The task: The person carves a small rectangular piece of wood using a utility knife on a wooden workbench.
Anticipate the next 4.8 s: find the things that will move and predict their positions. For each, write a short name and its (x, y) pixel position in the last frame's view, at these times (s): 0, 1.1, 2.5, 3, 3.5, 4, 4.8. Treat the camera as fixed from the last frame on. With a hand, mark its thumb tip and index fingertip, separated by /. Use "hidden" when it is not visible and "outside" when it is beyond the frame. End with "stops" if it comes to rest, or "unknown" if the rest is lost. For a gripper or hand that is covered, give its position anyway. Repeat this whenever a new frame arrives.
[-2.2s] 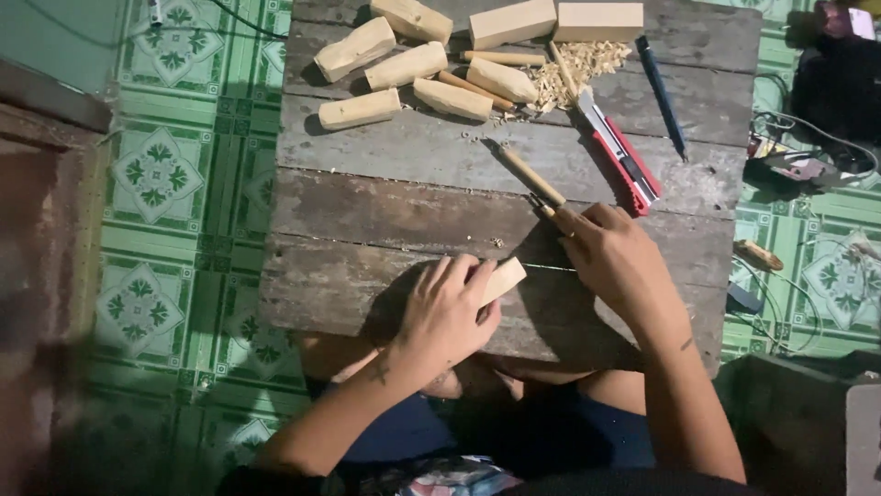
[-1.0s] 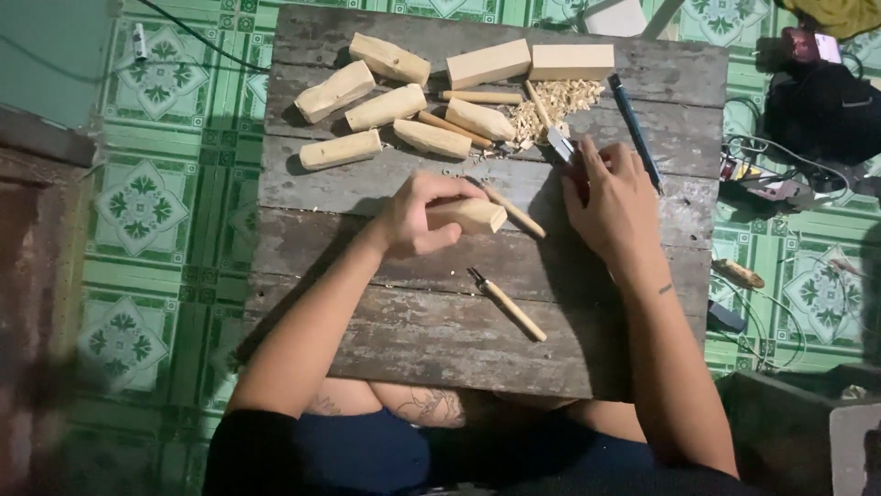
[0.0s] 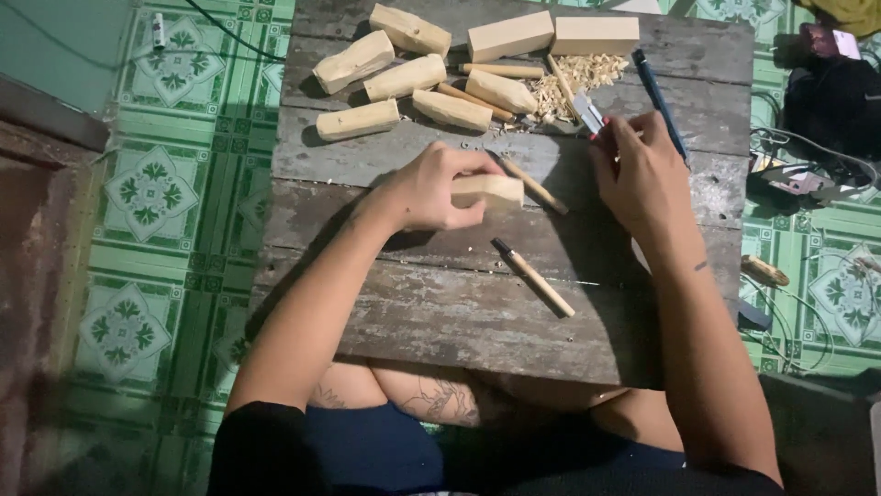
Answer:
small partly carved wood block: (485, 192) (485, 167) (486, 159) (467, 146) (483, 164) stops
red utility knife: (600, 130) (535, 202) (509, 184) (497, 182) (512, 197) stops
left hand: (482, 204)/(504, 180) (523, 199)/(488, 172) (526, 179)/(492, 161) (514, 160)/(486, 142) (527, 197)/(491, 162) stops
right hand: (593, 152)/(607, 127) (525, 206)/(515, 165) (527, 194)/(519, 152) (529, 183)/(528, 138) (531, 201)/(527, 170) (528, 207)/(552, 198) (525, 212)/(550, 193)

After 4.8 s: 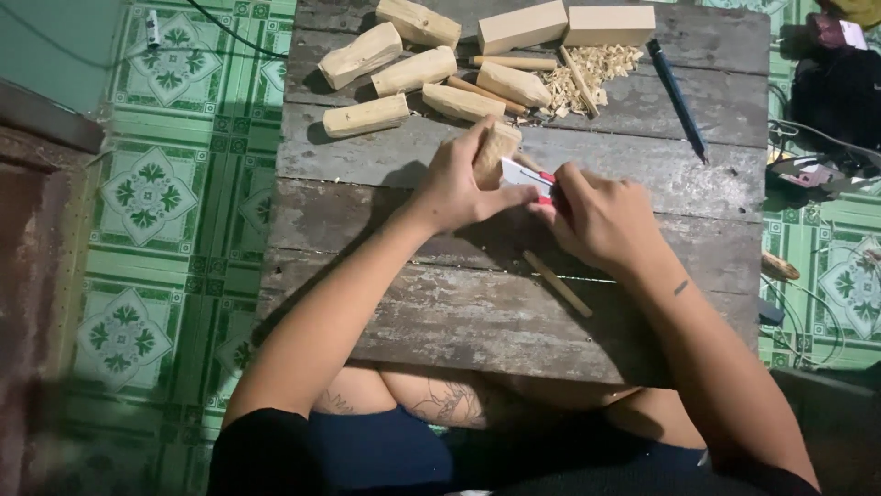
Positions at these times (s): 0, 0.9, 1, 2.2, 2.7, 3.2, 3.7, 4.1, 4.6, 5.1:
red utility knife: (548, 186) (553, 185) (554, 179) (555, 180) (553, 182) (555, 187) (564, 171) (555, 185) (556, 181) (554, 178)
left hand: (542, 191)/(509, 156) (547, 182)/(508, 163) (550, 175)/(505, 159) (544, 180)/(510, 150) (548, 187)/(508, 154) (546, 184)/(517, 161) (550, 163)/(519, 151) (548, 189)/(516, 160) (547, 181)/(519, 157) (544, 173)/(514, 154)
right hand: (541, 210)/(566, 189) (545, 201)/(575, 190) (547, 199)/(575, 188) (550, 196)/(577, 190) (546, 201)/(574, 187) (545, 200)/(569, 189) (549, 187)/(577, 183) (546, 204)/(573, 189) (549, 201)/(575, 190) (545, 195)/(578, 188)

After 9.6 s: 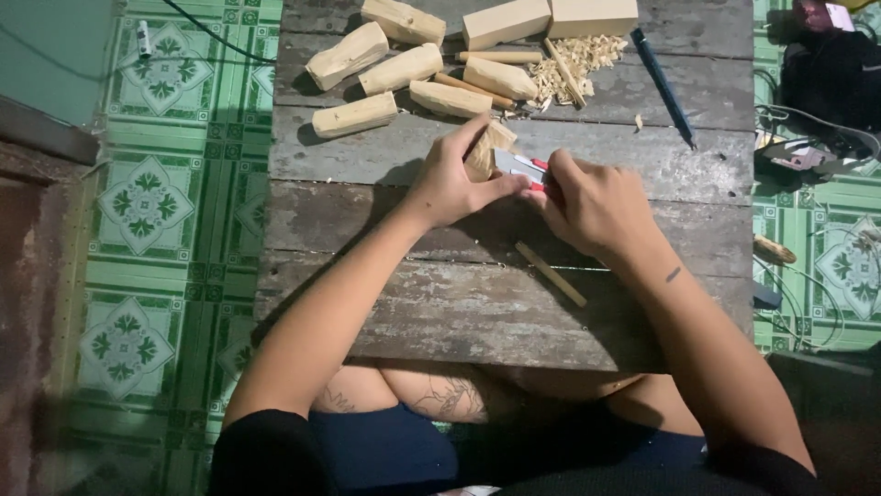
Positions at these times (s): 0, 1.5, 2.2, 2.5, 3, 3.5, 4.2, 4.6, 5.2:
small partly carved wood block: (486, 150) (488, 150) (489, 143) (486, 145) (492, 151) (478, 133) (488, 154) (485, 153) (477, 144)
red utility knife: (541, 176) (539, 176) (552, 159) (542, 174) (544, 172) (556, 158) (535, 179) (538, 176) (559, 158)
left hand: (529, 184)/(503, 135) (537, 185)/(501, 130) (541, 161)/(499, 127) (542, 171)/(507, 132) (543, 168)/(494, 155) (532, 147)/(487, 121) (532, 183)/(499, 160) (536, 174)/(490, 162) (536, 157)/(495, 149)
right hand: (534, 195)/(561, 179) (534, 196)/(560, 181) (546, 181)/(571, 172) (536, 191)/(562, 176) (535, 190)/(564, 179) (545, 176)/(576, 171) (527, 198)/(552, 183) (531, 197)/(561, 179) (546, 174)/(578, 171)

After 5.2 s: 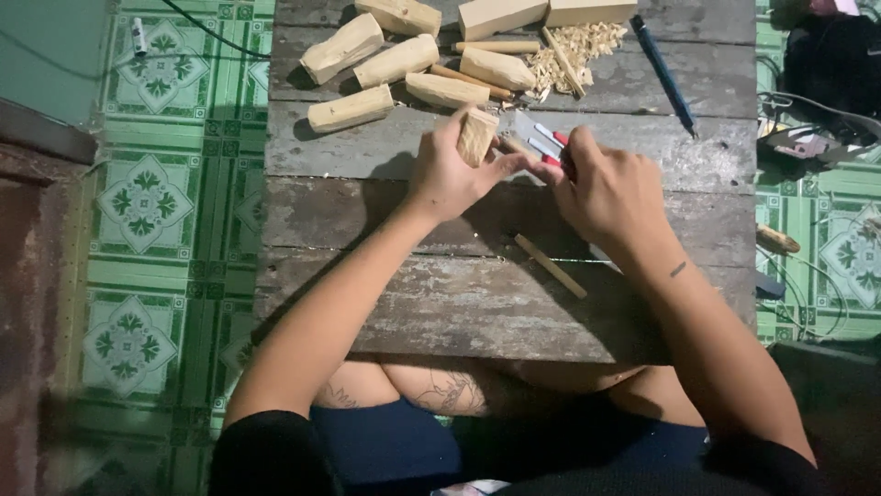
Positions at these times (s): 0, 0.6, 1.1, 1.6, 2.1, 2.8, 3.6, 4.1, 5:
small partly carved wood block: (475, 138) (487, 148) (478, 138) (488, 147) (491, 152) (491, 143) (490, 141) (498, 145) (480, 122)
red utility knife: (559, 150) (540, 170) (559, 147) (534, 172) (538, 174) (542, 165) (538, 165) (543, 164) (556, 142)
left hand: (535, 150)/(494, 142) (533, 169)/(497, 148) (528, 143)/(490, 135) (530, 168)/(509, 127) (538, 177)/(498, 154) (536, 163)/(501, 150) (533, 168)/(515, 130) (536, 163)/(510, 133) (530, 146)/(486, 123)
right hand: (546, 168)/(578, 163) (530, 187)/(559, 172) (545, 163)/(573, 160) (523, 188)/(551, 172) (526, 191)/(554, 177) (533, 187)/(563, 176) (529, 181)/(557, 167) (529, 180)/(563, 168) (536, 146)/(579, 146)

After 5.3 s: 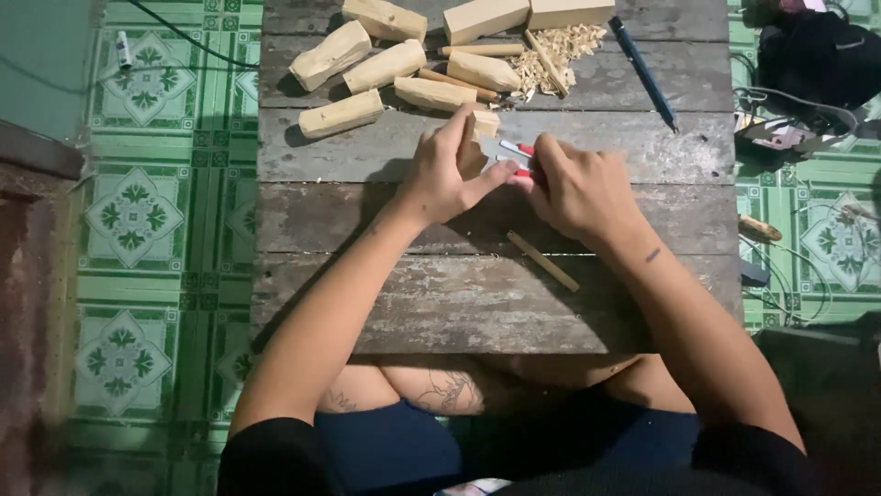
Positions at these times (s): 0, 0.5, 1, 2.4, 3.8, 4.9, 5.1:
small partly carved wood block: (476, 141) (486, 146) (467, 136) (480, 162) (456, 171) (456, 153) (445, 143)
red utility knife: (527, 163) (531, 162) (549, 141) (566, 127) (594, 143) stops
left hand: (526, 169)/(489, 139) (519, 157)/(490, 149) (512, 151)/(484, 123) (494, 184)/(490, 153) (460, 159)/(472, 157) (450, 105)/(455, 125) (444, 96)/(434, 110)
right hand: (518, 180)/(545, 165) (523, 179)/(550, 166) (533, 145)/(570, 145) (547, 126)/(554, 70) (713, 87)/(654, 102) (786, 58)/(733, 9) (804, 50)/outside

